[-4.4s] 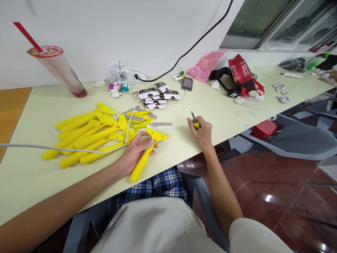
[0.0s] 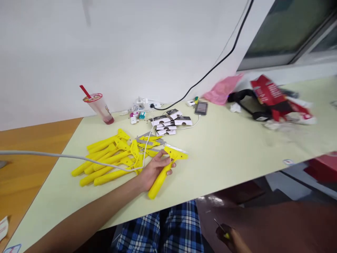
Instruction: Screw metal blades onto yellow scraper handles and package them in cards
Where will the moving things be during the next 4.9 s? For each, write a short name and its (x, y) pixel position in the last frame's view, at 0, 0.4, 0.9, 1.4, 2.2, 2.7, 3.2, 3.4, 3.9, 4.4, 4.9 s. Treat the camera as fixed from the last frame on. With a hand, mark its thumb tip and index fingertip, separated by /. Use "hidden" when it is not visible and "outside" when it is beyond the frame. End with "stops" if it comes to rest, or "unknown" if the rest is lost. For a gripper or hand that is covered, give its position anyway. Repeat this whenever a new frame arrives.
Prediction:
yellow scraper with metal blade: (164, 174) (157, 174) (157, 166) (157, 168) (155, 163) stops
green and yellow screwdriver: (226, 235) (243, 195) (188, 133) (192, 134) (179, 136) (177, 142) stops
left hand: (171, 161)/(167, 155) (166, 161)/(162, 153) (164, 154)/(160, 152) (165, 157)/(162, 152) (161, 148)/(158, 148) stops
right hand: (209, 223)/(216, 228) (213, 182)/(215, 182) (178, 135)/(179, 135) (184, 144)/(188, 141) (168, 142)/(171, 142) (167, 151)/(170, 150) (166, 151)/(173, 149) (166, 150)/(171, 149) (166, 151)/(173, 144) (168, 154)/(173, 146) (169, 150)/(167, 144)

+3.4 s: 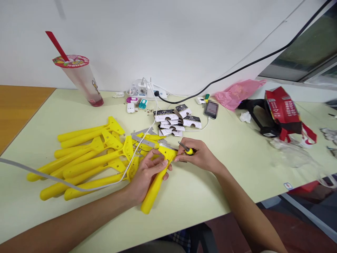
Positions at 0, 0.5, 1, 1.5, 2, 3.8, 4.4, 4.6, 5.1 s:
green and yellow screwdriver: (189, 150) (188, 147) (188, 149) (190, 149) (190, 150) hidden (190, 135) (187, 133) (185, 136)
right hand: (174, 160)/(178, 157) (172, 160)/(180, 150) (174, 163)/(179, 152) (177, 159)/(173, 148) (177, 164)/(173, 152) unknown

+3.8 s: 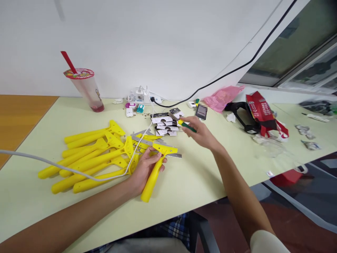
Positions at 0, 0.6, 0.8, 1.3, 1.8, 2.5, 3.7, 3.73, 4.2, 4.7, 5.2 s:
green and yellow screwdriver: hidden (180, 128) (178, 127) (177, 130) (177, 130) (175, 135) (176, 135) (176, 136) (178, 137) stops

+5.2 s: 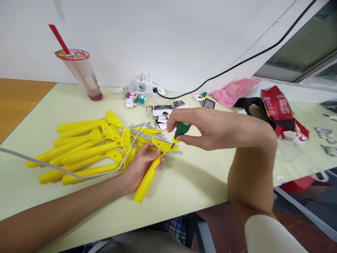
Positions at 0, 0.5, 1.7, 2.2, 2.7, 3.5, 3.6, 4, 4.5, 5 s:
yellow scraper with metal blade: (152, 169) (152, 169) (144, 161) (134, 158) (131, 156) (133, 158) (132, 159) (125, 150) (120, 148) (124, 146)
green and yellow screwdriver: (180, 131) (182, 129) (178, 116) (167, 119) (161, 115) (157, 114) (157, 115) (141, 104) (142, 98) (149, 103)
left hand: (164, 151)/(157, 147) (164, 151)/(158, 147) (154, 141)/(146, 138) (143, 137)/(131, 136) (139, 135)/(129, 133) (142, 138)/(132, 134) (141, 139)/(132, 135) (131, 133)/(123, 129) (127, 133)/(119, 125) (130, 130)/(119, 125)
right hand: (178, 137)/(170, 134) (173, 132)/(180, 132) (177, 121)/(175, 121) (172, 122)/(165, 123) (164, 121)/(160, 115) (152, 122)/(149, 117) (148, 119)/(153, 116) (139, 111)/(133, 109) (125, 94)/(140, 99) (136, 88)/(154, 97)

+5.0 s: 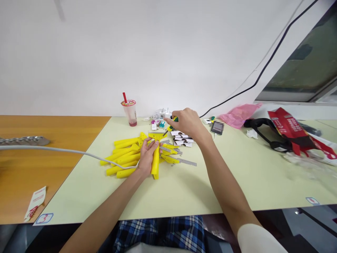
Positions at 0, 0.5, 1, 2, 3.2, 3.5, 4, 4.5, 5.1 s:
yellow scraper with metal blade: (156, 153) (158, 156) (158, 157) (155, 157) (158, 162) stops
green and yellow screwdriver: (171, 126) (171, 126) (171, 130) (190, 139) (187, 130) (182, 131) (180, 132) stops
left hand: (161, 141)/(153, 139) (163, 143)/(155, 142) (163, 144)/(155, 143) (161, 147)/(156, 143) (166, 150)/(162, 148) (168, 152)/(164, 150) stops
right hand: (165, 118)/(174, 122) (166, 123)/(173, 126) (168, 131)/(174, 131) (190, 142)/(190, 142) (187, 133)/(185, 130) (182, 135)/(181, 132) (180, 136)/(179, 134) (179, 137)/(178, 134) (178, 138)/(177, 136)

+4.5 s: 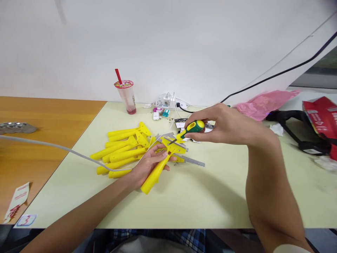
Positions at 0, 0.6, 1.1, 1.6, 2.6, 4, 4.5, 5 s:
green and yellow screwdriver: (189, 130) (187, 131) (185, 130) (174, 129) (168, 125) (169, 126) stops
right hand: (189, 137)/(186, 131) (186, 137)/(184, 133) (179, 132)/(187, 132) (168, 133)/(169, 132) (165, 131)/(154, 119) (165, 133)/(160, 122) (164, 130)/(164, 121) (160, 133)/(167, 122)

